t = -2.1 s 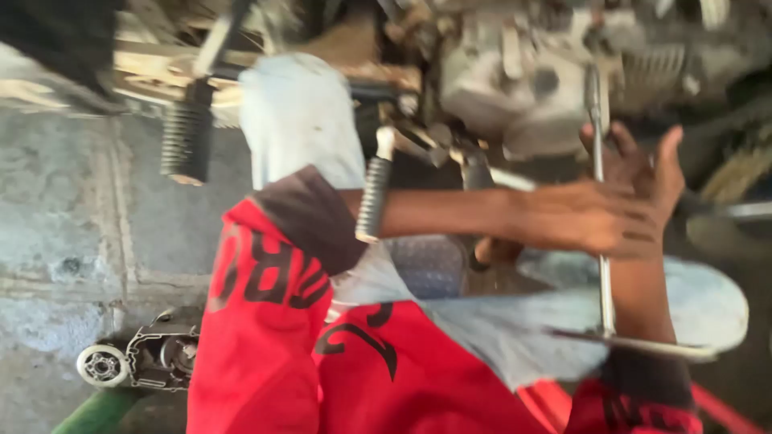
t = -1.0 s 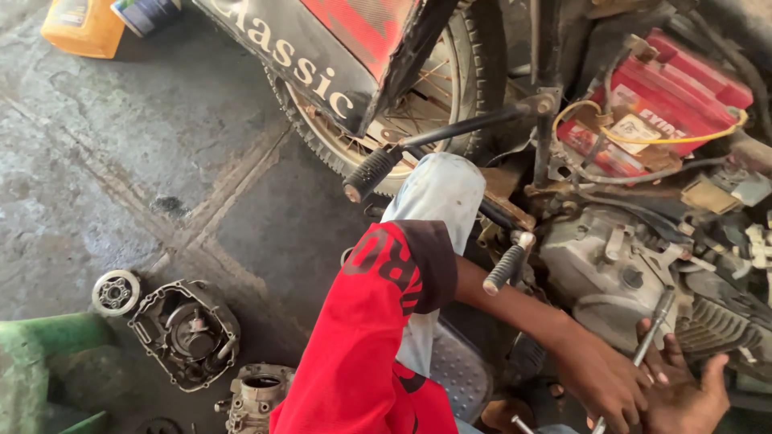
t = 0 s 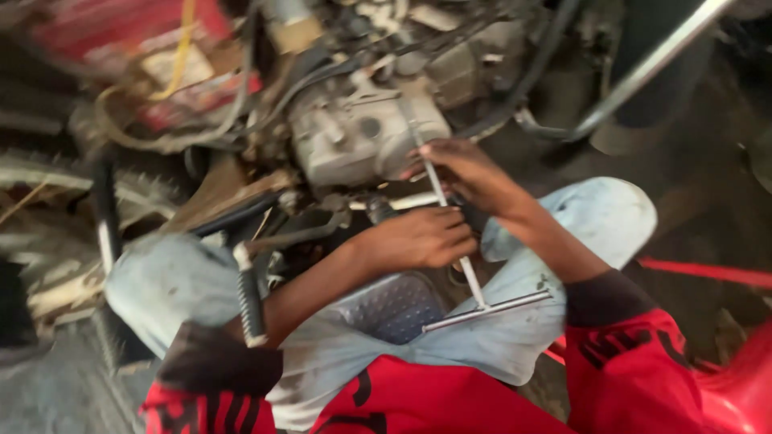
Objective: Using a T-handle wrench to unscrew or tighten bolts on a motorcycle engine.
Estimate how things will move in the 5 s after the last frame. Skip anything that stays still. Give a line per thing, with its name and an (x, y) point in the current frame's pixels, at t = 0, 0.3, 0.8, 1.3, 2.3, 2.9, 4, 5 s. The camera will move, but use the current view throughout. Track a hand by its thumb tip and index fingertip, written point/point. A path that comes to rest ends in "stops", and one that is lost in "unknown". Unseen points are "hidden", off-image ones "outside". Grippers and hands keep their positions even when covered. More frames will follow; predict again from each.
metal T-handle socket wrench: (448, 215) (424, 215) (429, 208) (418, 214) (427, 212) (422, 208) (421, 206) (432, 197)
left hand: (451, 263)/(457, 248) (441, 251)/(447, 241) (440, 256)/(443, 243) (439, 252)/(444, 236) (447, 255)/(455, 225) (436, 230)/(450, 214) (431, 245)/(437, 236) (434, 239)/(451, 224)
right hand: (430, 145)/(424, 155) (402, 167)/(390, 175) (409, 163)/(407, 162) (404, 162)/(388, 175) (408, 164)/(397, 157) (416, 150)/(391, 143) (402, 163)/(401, 152) (420, 158)/(398, 157)

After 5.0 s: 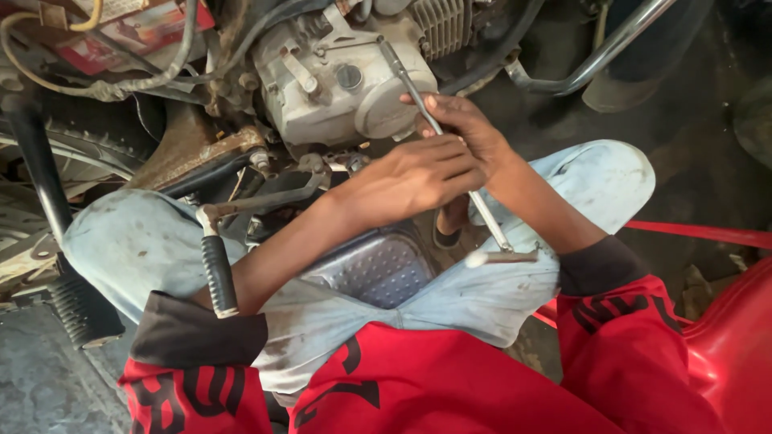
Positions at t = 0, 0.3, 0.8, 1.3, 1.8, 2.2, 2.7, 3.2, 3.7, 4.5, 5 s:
metal T-handle socket wrench: (445, 147) (438, 151) (435, 154) (438, 162) (421, 179) (411, 164) (417, 156) (386, 161) (378, 158) (395, 148) (384, 148)
left hand: (451, 194)/(470, 176) (451, 181)/(460, 164) (461, 185)/(464, 158) (446, 211)/(458, 193) (450, 217)/(457, 208) (432, 211)/(438, 198) (441, 213)/(449, 192) (510, 288)/(493, 263) (514, 259)/(492, 227) (528, 255)/(522, 228) (528, 260)/(512, 216)
right hand: (429, 103)/(404, 103) (434, 81)/(418, 97) (422, 171)/(416, 107) (400, 134)/(418, 103) (396, 141)/(394, 126) (386, 131)/(387, 128) (380, 127)/(381, 122) (370, 140)/(366, 131) (361, 210)/(368, 180) (465, 272)/(453, 257) (463, 248)/(443, 241)

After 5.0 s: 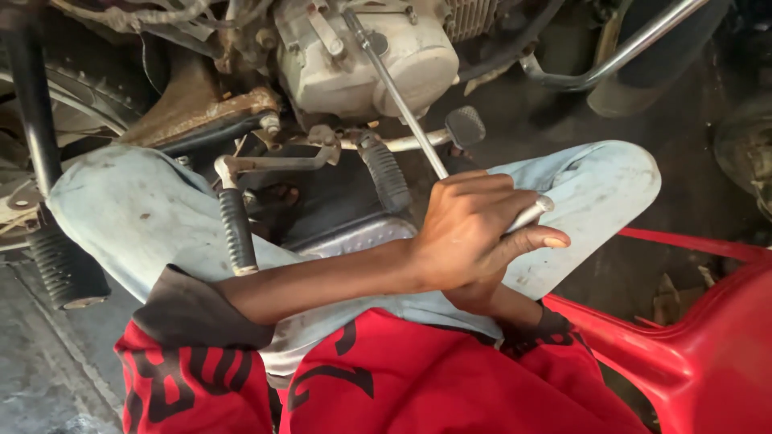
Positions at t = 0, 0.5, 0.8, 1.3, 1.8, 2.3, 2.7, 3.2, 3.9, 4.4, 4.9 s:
metal T-handle socket wrench: (410, 122) (411, 124) (417, 129) (456, 141) (434, 156) (409, 173) (407, 125) (414, 129) (412, 111) (410, 122) (413, 119)
left hand: (558, 248)/(541, 203) (554, 252)/(536, 231) (558, 256)/(533, 239) (583, 182)/(559, 187) (319, 149)/(333, 182) (359, 118)/(377, 126) (403, 94)/(408, 109) (410, 104)/(422, 107) (437, 128)/(455, 145) (402, 114)/(419, 145) (431, 139)/(440, 150)
right hand: (473, 235)/(453, 227) (460, 243)/(440, 230) (435, 273)/(426, 239) (418, 244)/(439, 230) (437, 185)/(446, 186) (383, 237)/(443, 228) (455, 187)/(448, 159) (406, 43)/(371, 74) (396, 62)/(376, 60) (393, 55)/(366, 58) (389, 67)/(383, 75)

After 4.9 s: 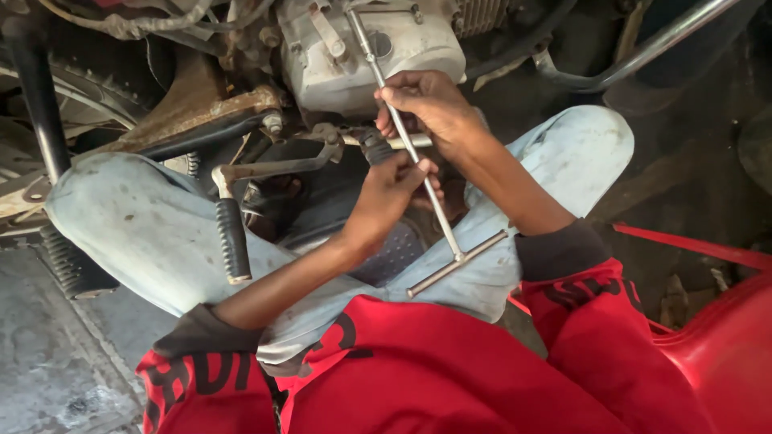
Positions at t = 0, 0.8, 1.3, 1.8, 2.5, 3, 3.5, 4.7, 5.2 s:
metal T-handle socket wrench: (407, 142) (411, 140) (412, 144) (417, 139) (412, 142) (400, 147) (395, 153) (408, 146) (407, 151)
left hand: (423, 162)/(432, 172) (415, 159)/(435, 152) (434, 178)/(451, 167) (439, 172)/(444, 177) (429, 168)/(446, 187) (392, 145)/(405, 195) (396, 143)/(400, 181) (415, 155)/(427, 162) (422, 132)/(411, 174)
right hand: (384, 93)/(379, 99) (396, 74)/(383, 85) (393, 85)/(375, 108) (401, 81)/(382, 96) (382, 87)/(385, 102) (391, 88)/(366, 96) (383, 87)/(366, 101) (396, 94)/(377, 103) (388, 83)/(378, 96)

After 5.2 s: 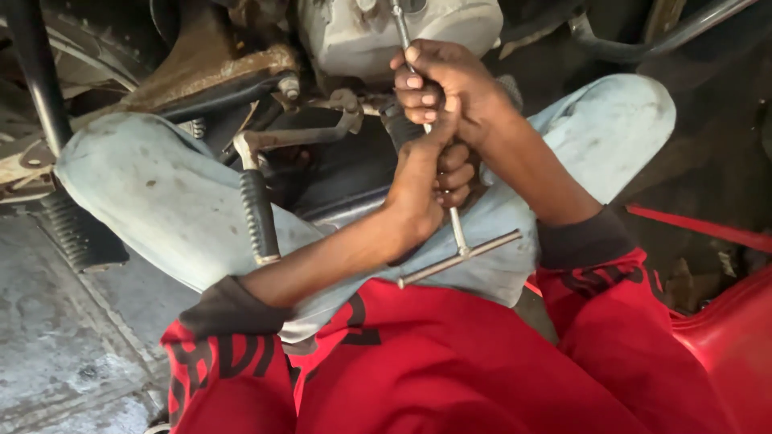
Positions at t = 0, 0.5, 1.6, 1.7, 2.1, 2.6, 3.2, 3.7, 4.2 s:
metal T-handle socket wrench: (428, 127) (421, 122) (429, 122) (429, 124) (437, 125) (420, 117) (424, 115) (416, 114) (411, 114)
left hand: (446, 106)/(433, 152) (408, 97)/(431, 145) (439, 157)/(444, 154) (443, 158)/(444, 160) (445, 147)/(460, 143) (415, 139)/(443, 148) (411, 133)/(440, 143) (418, 136)/(431, 164) (416, 135)/(437, 158)
right hand: (410, 50)/(398, 65) (388, 54)/(398, 67) (417, 68)/(402, 79) (417, 67)/(404, 78) (431, 53)/(393, 63) (402, 68)/(409, 69) (419, 68)/(415, 64) (408, 61)/(390, 70) (399, 58)/(378, 67)

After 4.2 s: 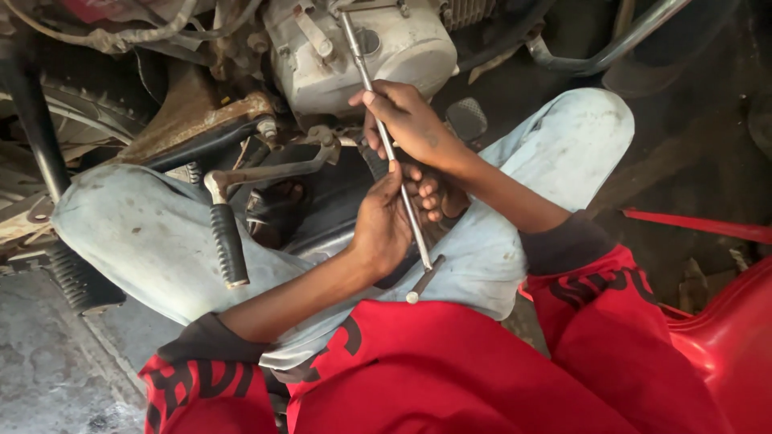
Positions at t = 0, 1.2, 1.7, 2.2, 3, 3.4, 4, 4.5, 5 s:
metal T-handle socket wrench: (386, 142) (399, 132) (392, 140) (408, 136) (409, 143) (408, 145) (415, 145) (421, 138) (427, 137)
left hand: (392, 161)/(414, 180) (453, 211)/(456, 215) (418, 188)/(442, 224) (466, 230)/(450, 188) (474, 252)/(477, 215) (482, 306)/(475, 185) (486, 278)/(460, 197) (450, 299)/(489, 210) (471, 274)/(513, 216)
right hand: (368, 94)/(352, 104) (363, 81)/(368, 103) (356, 83)/(358, 98) (373, 69)/(363, 92) (371, 66)/(359, 85) (370, 66)/(356, 80) (368, 52)/(365, 68) stops

